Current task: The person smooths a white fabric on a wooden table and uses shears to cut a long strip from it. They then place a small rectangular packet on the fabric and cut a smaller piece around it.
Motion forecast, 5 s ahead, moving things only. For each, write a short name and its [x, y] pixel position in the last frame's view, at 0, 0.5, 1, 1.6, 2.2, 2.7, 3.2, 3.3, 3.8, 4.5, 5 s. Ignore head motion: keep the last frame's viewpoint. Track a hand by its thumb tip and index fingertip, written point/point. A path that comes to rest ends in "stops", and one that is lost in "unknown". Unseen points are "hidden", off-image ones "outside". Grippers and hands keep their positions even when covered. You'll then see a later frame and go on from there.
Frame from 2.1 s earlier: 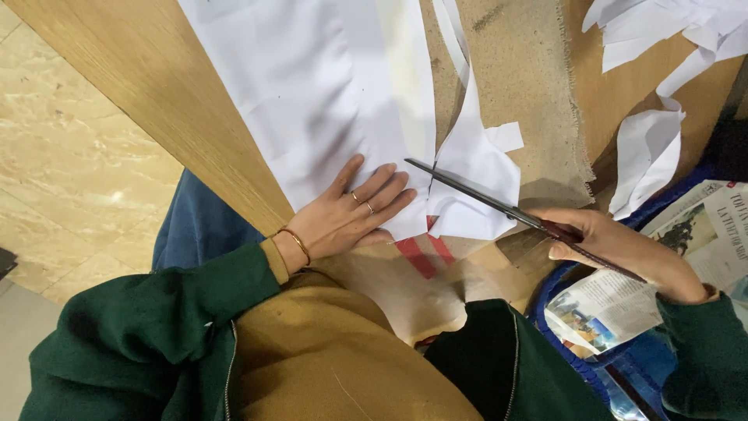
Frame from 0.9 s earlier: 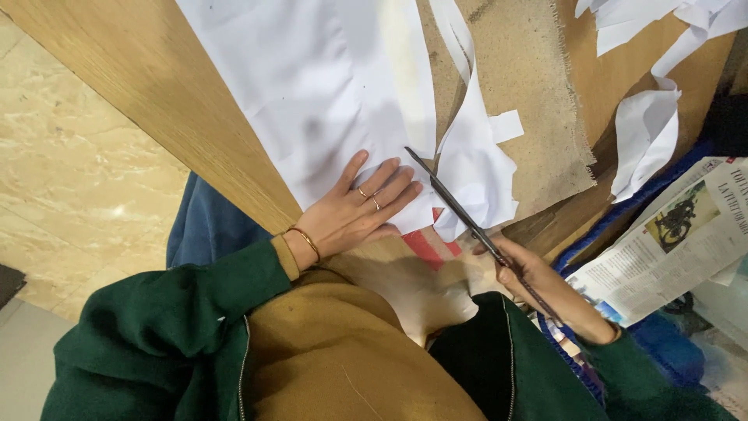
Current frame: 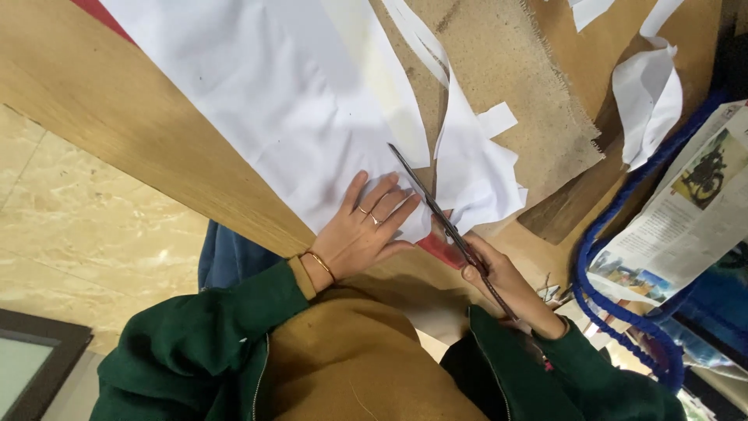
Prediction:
large tailor's shears: [451, 232] [438, 223] [430, 214] [415, 183] [399, 159] [389, 137] [371, 98] [372, 100] [357, 70] [328, 30] outside
large white fabric: [292, 99] [263, 59] [236, 16] outside outside outside outside outside outside outside outside
left hand: [420, 247]/[421, 195] [377, 140]/[382, 90] [356, 117]/[351, 66] [332, 90]/[316, 35] [318, 73]/[297, 16] [278, 19]/outside outside outside outside outside outside
right hand: [456, 258]/[444, 244] [450, 259]/[433, 237] [439, 246]/[421, 229] [427, 216]/[409, 204] [409, 187]/[394, 186] [403, 173]/[385, 167] [374, 123]/[366, 135] [381, 129]/[367, 136] [367, 102]/[351, 108] [333, 61]/[326, 67] [289, 15]/[294, 55]

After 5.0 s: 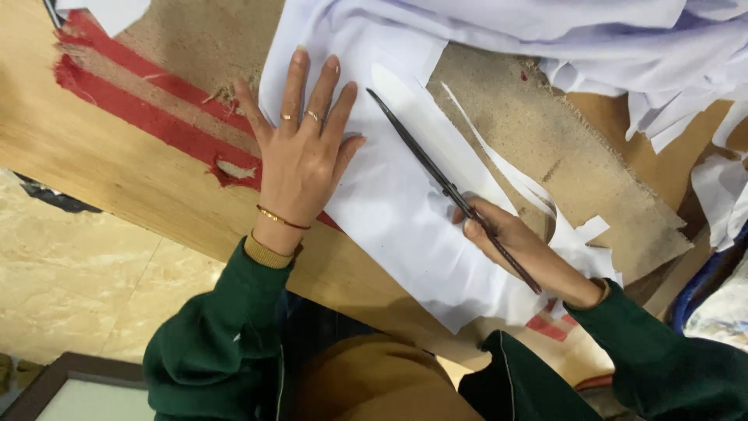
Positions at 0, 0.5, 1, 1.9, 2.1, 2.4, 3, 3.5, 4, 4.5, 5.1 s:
large tailor's shears: [453, 193] [431, 202] [403, 213] [352, 196] [346, 200] [343, 200] [327, 185] [328, 176] [355, 172] [354, 178] [418, 252]
large white fabric: [351, 47] outside outside outside outside outside outside outside outside outside outside
left hand: [372, 136]/[356, 90] [350, 120]/[343, 82] [351, 112]/[362, 63] [337, 80]/[356, 43] [335, 71]/[354, 45] [328, 62]/[353, 45] [325, 63]/[350, 47] [325, 66]/[351, 48] [330, 68]/[354, 55] [331, 67]/[349, 58] [329, 74]/[347, 58]
right hand: [462, 223]/[453, 231] [438, 234]/[429, 239] [402, 245]/[389, 251] [335, 225]/[332, 227] [325, 234]/[336, 230] [320, 232]/[326, 230] [300, 213]/[303, 224] [303, 204]/[297, 223] [339, 201]/[311, 224] [359, 193]/[317, 226] [422, 279]/[393, 255]

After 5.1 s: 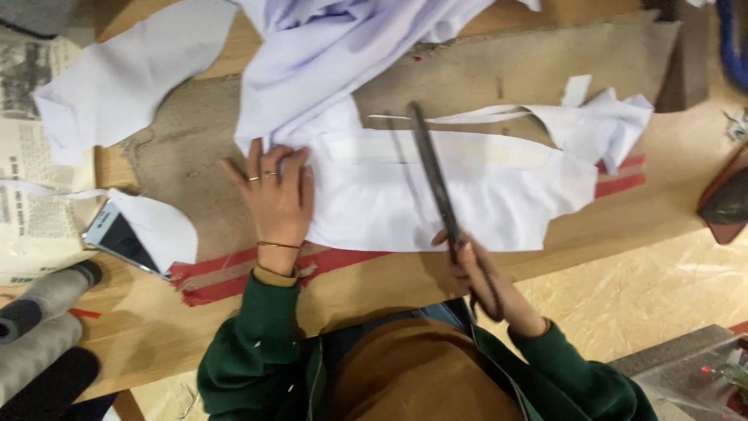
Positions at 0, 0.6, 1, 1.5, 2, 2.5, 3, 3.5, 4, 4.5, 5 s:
large tailor's shears: [450, 222] [646, 102] [644, 80] stops
large white fabric: [310, 76] [358, 74] [358, 74] [358, 74] [358, 74] [358, 74] [341, 102] [458, 14] [425, 7] [382, 58] [360, 96]
long white fabric strip with stiff backing: [450, 147] [445, 151] [432, 149] [474, 210] [375, 293] [159, 320] [183, 359] stops
left hand: [306, 169]/[307, 153] [439, 156]/[450, 126] [434, 151]/[440, 134] [463, 214]/[470, 210] [383, 314]/[374, 283] [180, 345]/[158, 354] [386, 267]/[380, 247] [482, 229]/[480, 185] [486, 214]/[471, 177] [485, 194]/[482, 183] [484, 192]/[484, 177]
right hand: [465, 238]/[439, 236] [623, 135]/[652, 116] [634, 123]/[658, 93] [582, 206]/[598, 171] [376, 301]/[382, 288] [248, 335]/[229, 294] [549, 224]/[560, 206] outside outside outside [547, 184]/[553, 175]

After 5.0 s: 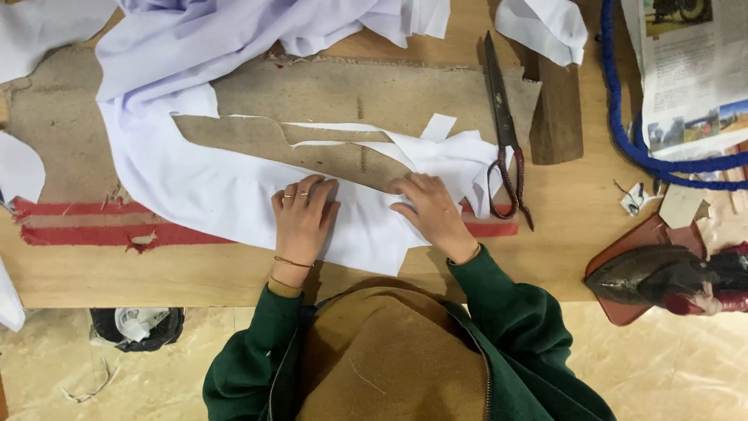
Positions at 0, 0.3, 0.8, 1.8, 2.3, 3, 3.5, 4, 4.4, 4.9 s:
large white fabric: [181, 76] [179, 77] [188, 76] [227, 60] [189, 69] [286, 55] [255, 87] [260, 82] [259, 64] [264, 9]
left hand: [336, 202]/[333, 186] [352, 212]/[351, 223] [321, 225]/[311, 250] [251, 206]/[265, 180] unknown
right hand: [390, 205]/[395, 197] [392, 229]/[407, 229] [380, 274]/[373, 266] [367, 274]/[371, 245] [303, 250]/[288, 218] [413, 187]/[414, 162] [327, 223]/[320, 179] [339, 213]/[323, 180] [354, 73]/[354, 62] [350, 63]/[361, 26]

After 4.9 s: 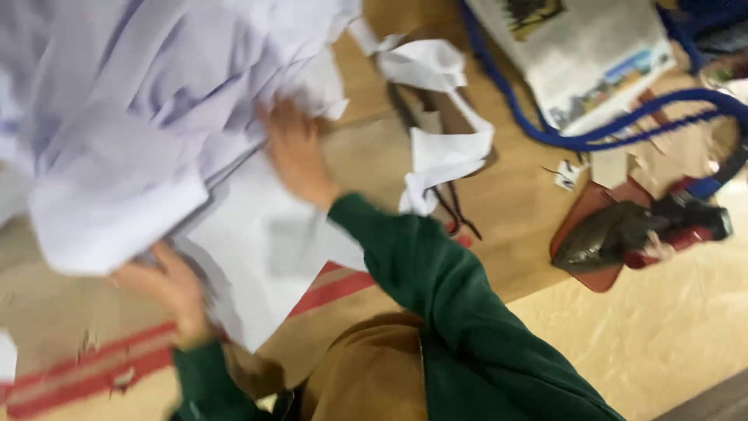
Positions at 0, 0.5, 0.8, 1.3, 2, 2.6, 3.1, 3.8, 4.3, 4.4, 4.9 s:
large tailor's shears: [411, 123] [411, 123] [411, 123] [411, 123] [411, 123] [411, 123] [411, 123] [411, 123] [411, 123] [411, 123] [418, 151]
large white fabric: [175, 129] [199, 126] [161, 145] [145, 158] [126, 125] stops
white fabric offcut with thin tail: [442, 156] [442, 156] [442, 156] [442, 156] [442, 156] [442, 156] [442, 156] [442, 156] [442, 156] [442, 156] [449, 171]
small orange rectangular packet: [609, 166] [609, 166] [601, 163] [518, 172] [356, 189] [297, 175] [298, 174] [284, 174] [424, 149] [453, 238] [365, 297]
long off-white interfacing cloth: hidden outside outside outside outside outside outside [426, 133] [329, 108] [348, 146] [305, 209]
left hand: [158, 244]/[115, 253] [306, 257]/[263, 229] [347, 274]/[320, 236] [314, 262]/[269, 238] [331, 225]/[320, 193] [280, 188]/[280, 193] [280, 182]/[278, 190] [260, 184]/[267, 156] [372, 168]/[362, 170] [412, 246]/[401, 244] [352, 304]/[355, 289]
right hand: [264, 149]/[260, 117] [451, 183]/[453, 161] [584, 171]/[615, 164] [600, 163]/[613, 167] [376, 185]/[379, 180] outside outside [523, 170]/[458, 134] [379, 176]/[359, 149] [370, 183]/[357, 158] [425, 182]/[420, 151]

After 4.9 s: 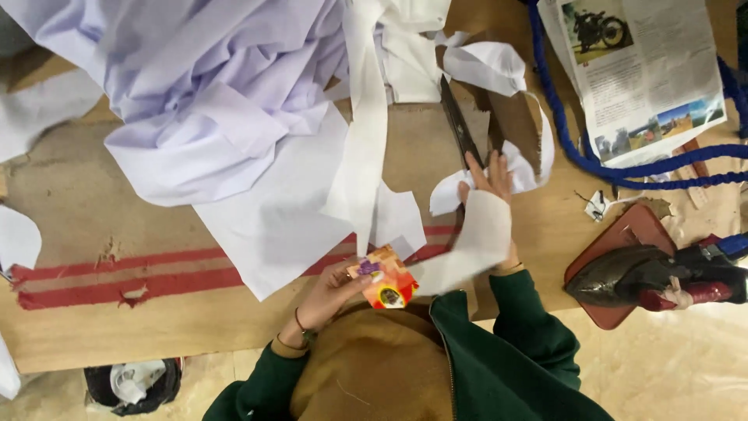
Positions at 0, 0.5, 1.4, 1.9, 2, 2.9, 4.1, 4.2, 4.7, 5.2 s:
large tailor's shears: [467, 150] [519, 144] stops
white fabric offcut with thin tail: [491, 178] [531, 170] [548, 162] stops
small orange rectangular packet: [383, 278] [424, 296] [478, 182] [478, 182] [478, 182] [499, 185] [432, 183] [432, 184] [432, 184] [435, 189]
long off-white interfacing cloth: [360, 170] [360, 170] [377, 166] [426, 161] [426, 160] [420, 140] stops
left hand: [377, 277]/[382, 264] [412, 292]/[413, 285] [367, 202]/[356, 202] [402, 215]/[395, 198] [406, 228]/[399, 208] [385, 149]/[378, 124] [418, 252]/[415, 236] [418, 251]/[415, 235] [416, 246]/[417, 213] [415, 248]/[417, 216]
right hand: [465, 183]/[468, 152] [501, 179]/[508, 156] [372, 259]/[396, 204] [449, 202]/[459, 187] [447, 213]/[465, 193] [518, 187]/[520, 181] [447, 188]/[447, 165] [447, 192]/[439, 175] [439, 210]/[426, 192] [424, 198]/[424, 166]

